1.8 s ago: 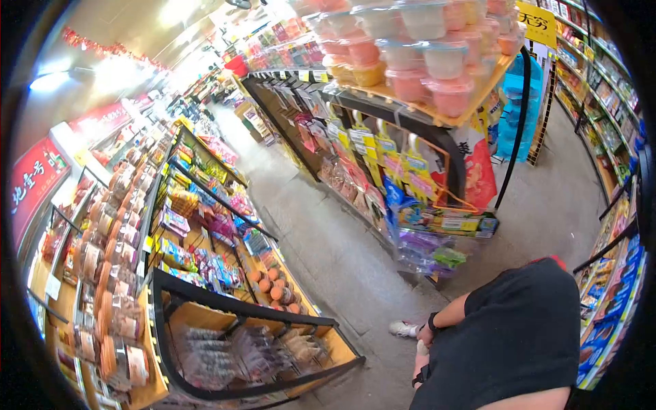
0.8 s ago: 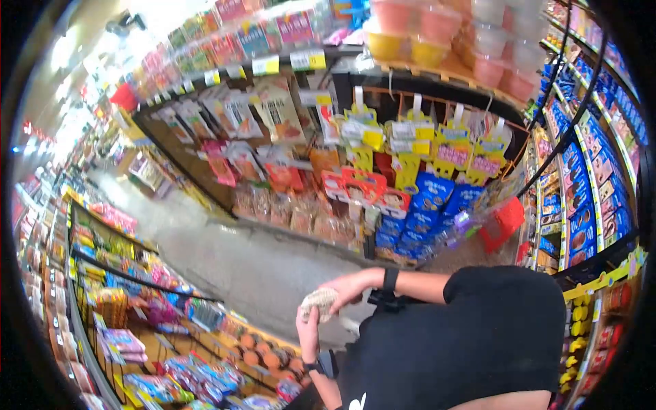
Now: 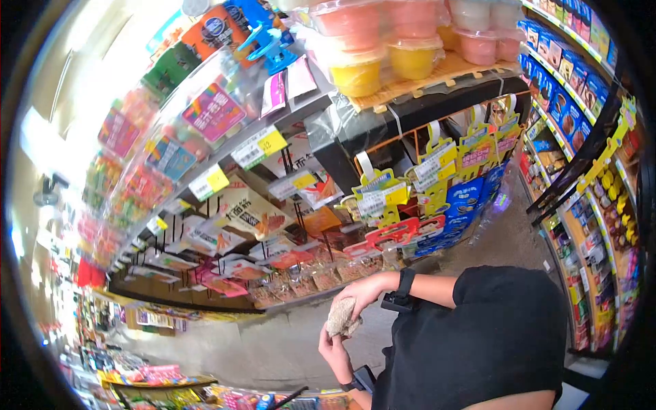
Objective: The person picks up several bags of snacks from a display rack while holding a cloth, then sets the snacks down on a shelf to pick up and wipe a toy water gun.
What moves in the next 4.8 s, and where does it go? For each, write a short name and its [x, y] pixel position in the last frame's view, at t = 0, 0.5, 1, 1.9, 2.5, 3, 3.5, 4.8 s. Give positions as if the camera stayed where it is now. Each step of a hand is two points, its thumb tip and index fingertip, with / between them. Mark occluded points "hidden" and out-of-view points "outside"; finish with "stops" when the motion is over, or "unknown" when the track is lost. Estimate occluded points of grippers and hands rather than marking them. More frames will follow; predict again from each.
beige cloth: [342, 318] [324, 295] [312, 280] [305, 312] [270, 316] [258, 340] [254, 369] [191, 350]
left hand: [337, 330]/[333, 321] [321, 311]/[321, 307] [305, 298]/[307, 293] [297, 326]/[294, 320] [255, 323]/[258, 318] [255, 352]/[243, 343] [266, 378]/[246, 373] [196, 361]/[195, 359]
right hand: [355, 320]/[335, 311] [336, 294]/[319, 294] [322, 283]/[309, 279] [307, 305]/[298, 297] [273, 304]/[273, 300] [257, 344]/[258, 341] [256, 376]/[254, 373] [180, 344]/[190, 346]

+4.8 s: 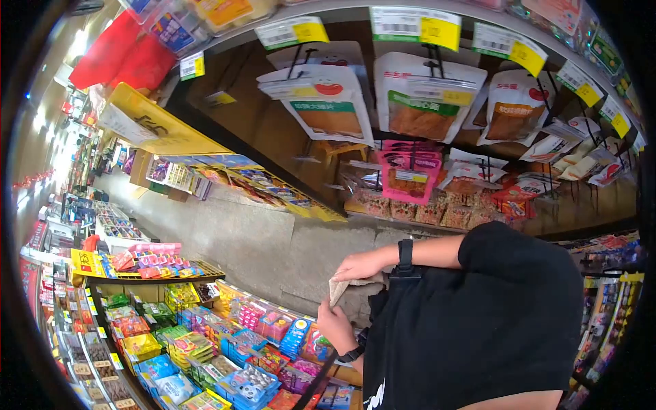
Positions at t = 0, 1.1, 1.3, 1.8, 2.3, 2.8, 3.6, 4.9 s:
beige cloth: [339, 289] [237, 252] [197, 231] [170, 224] [158, 203] [138, 190] [141, 194] [114, 215]
left hand: [334, 310]/[328, 302] [229, 306]/[231, 304] [201, 276]/[202, 274] [172, 228]/[170, 221] [156, 216]/[156, 214] [135, 208]/[133, 204] [141, 195]/[142, 197] [145, 276]/[146, 280]
right hand: [334, 282]/[340, 282] [233, 254]/[237, 249] [192, 233]/[196, 231] [166, 226]/[169, 228] [159, 191]/[161, 192] [141, 178]/[145, 177] [138, 191]/[143, 192] [109, 209]/[111, 212]

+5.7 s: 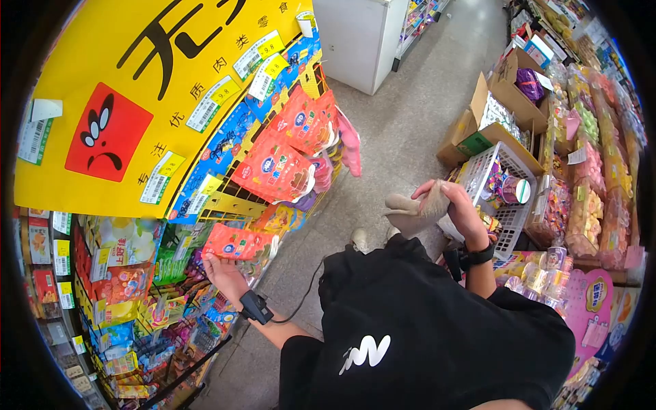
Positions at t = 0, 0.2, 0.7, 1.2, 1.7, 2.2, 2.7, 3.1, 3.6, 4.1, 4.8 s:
beige cloth: [420, 210] [424, 230] [385, 257] [391, 261] [398, 254] [396, 247] [402, 234] [398, 233] [396, 238] [411, 236] [452, 241]
red snack bags with green picture: [238, 244] [235, 255] [294, 229] [324, 222] [337, 216] [363, 205] [403, 184] [406, 180] [403, 181] [407, 187] [424, 206]
red snack bag: [274, 169] [274, 169] [274, 169] [274, 169] [274, 169] [274, 169] [275, 168] [282, 169] [283, 170] [240, 216] [406, 191]
left hand: [207, 255]/[210, 249] [200, 253]/[200, 247] [237, 217]/[246, 210] [275, 220]/[280, 210] [312, 222]/[321, 215] [347, 218]/[351, 213] [280, 192]/[257, 186] [290, 175]/[271, 172] [301, 183]/[288, 176] [259, 235]/[243, 219] [429, 211]/[411, 193]
right hand: [443, 184]/[421, 198] [420, 200]/[411, 220] [360, 265]/[336, 229] [370, 250]/[350, 234] [380, 243]/[363, 225] [383, 235]/[371, 209] [410, 215]/[393, 194] [409, 212]/[394, 193] [407, 214]/[395, 196] [421, 217]/[400, 195] [448, 217]/[432, 212]

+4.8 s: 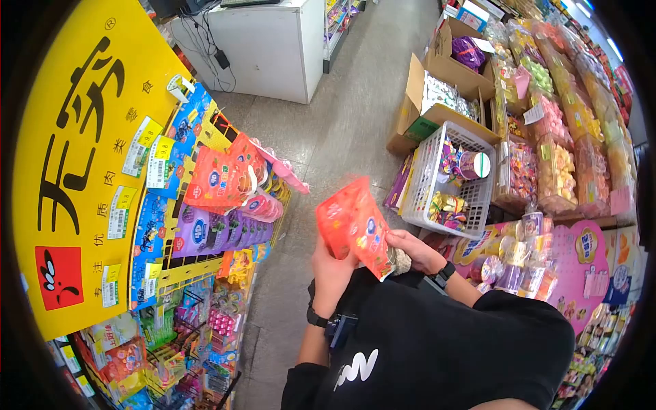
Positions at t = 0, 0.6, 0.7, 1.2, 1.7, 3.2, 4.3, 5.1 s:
beige cloth: [398, 261] [431, 215] [433, 214] [435, 206] [440, 206] [413, 209] [395, 192] [373, 180]
red snack bags with green picture: [364, 228] [392, 195] [391, 195] [395, 189] [404, 185] [439, 157] [434, 170] [410, 175]
red snack bag: [334, 225] [368, 200] [369, 203] [378, 196] [391, 190] [422, 169] [416, 169] [392, 167]
red snack bag: [247, 163] [247, 163] [247, 163] [247, 163] [247, 163] [247, 163] [251, 164] [260, 170]
left hand: [360, 243]/[339, 227] [391, 208]/[376, 205] [394, 208]/[375, 206] [404, 200]/[383, 195] [408, 193]/[389, 196] [266, 198]/[261, 192] [257, 186]/[262, 187] [254, 205]/[256, 200]
right hand: [387, 239]/[372, 235] [409, 193]/[394, 187] [409, 193]/[393, 187] [411, 180]/[398, 179] [415, 180]/[401, 196] [432, 171]/[414, 164] [431, 166]/[414, 162] [419, 160]/[403, 164]

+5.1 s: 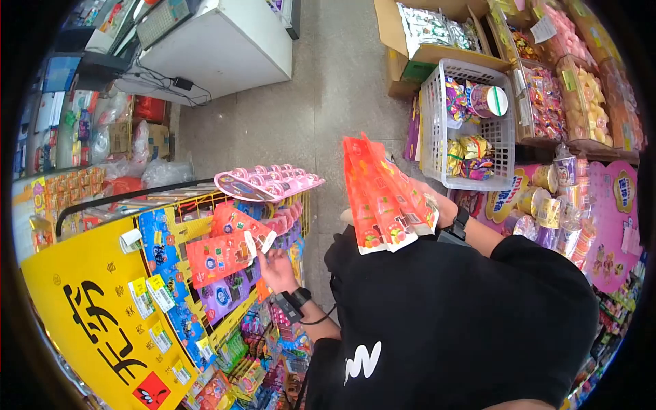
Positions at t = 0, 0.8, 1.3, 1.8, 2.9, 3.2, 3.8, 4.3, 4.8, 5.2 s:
beige cloth: [350, 217] [339, 233] [339, 236] [340, 237] [351, 238] [352, 270] [353, 314] [361, 255] [347, 246] [342, 257]
red snack bags with green picture: [395, 195] [383, 195] [382, 194] [382, 193] [382, 193] [377, 196] [347, 290] [349, 255] [325, 259] [326, 267]
red snack bag: [365, 202] [356, 209] [355, 209] [354, 207] [359, 212] [353, 218] [354, 305] hidden hidden hidden
red snack bag: [244, 227] [244, 226] [244, 226] [245, 227] [255, 253] [296, 291] [338, 315] [328, 266] [331, 257] [327, 262]
left hand: [256, 253]/[257, 245] [256, 252]/[261, 247] [258, 251]/[261, 244] [256, 254]/[257, 245] [261, 269]/[259, 263] [299, 291]/[297, 283] [355, 315]/[352, 307] [334, 266]/[335, 261] [334, 254]/[335, 250] [332, 258]/[333, 256]
right hand: [402, 173]/[384, 179] [412, 196]/[388, 189] [391, 190]/[370, 186] [380, 189]/[365, 188] [390, 208]/[370, 190] [377, 188]/[359, 193] [334, 292]/[341, 293] [337, 246]/[347, 242] [327, 239]/[338, 236] [325, 252]/[338, 251]

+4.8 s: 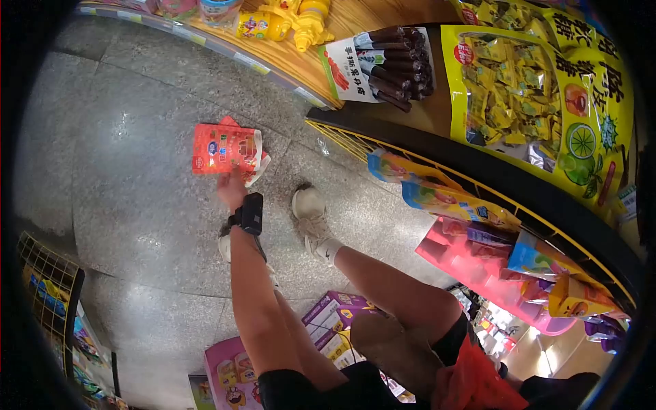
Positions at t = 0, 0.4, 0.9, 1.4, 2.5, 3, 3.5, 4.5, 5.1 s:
beige cloth: [395, 351] [393, 357] hidden hidden outside outside outside hidden hidden
red snack bags with green picture: [477, 381] [468, 388] hidden hidden hidden hidden hidden outside hidden
red snack bag: [226, 150] [231, 150] outside hidden hidden hidden hidden hidden hidden
red snack bag: [236, 131] [246, 151] outside hidden hidden hidden hidden hidden hidden
left hand: [231, 161]/[235, 164] [235, 167]/[235, 170] outside unknown
right hand: [429, 320]/[406, 325] [436, 339]/[406, 347] unknown

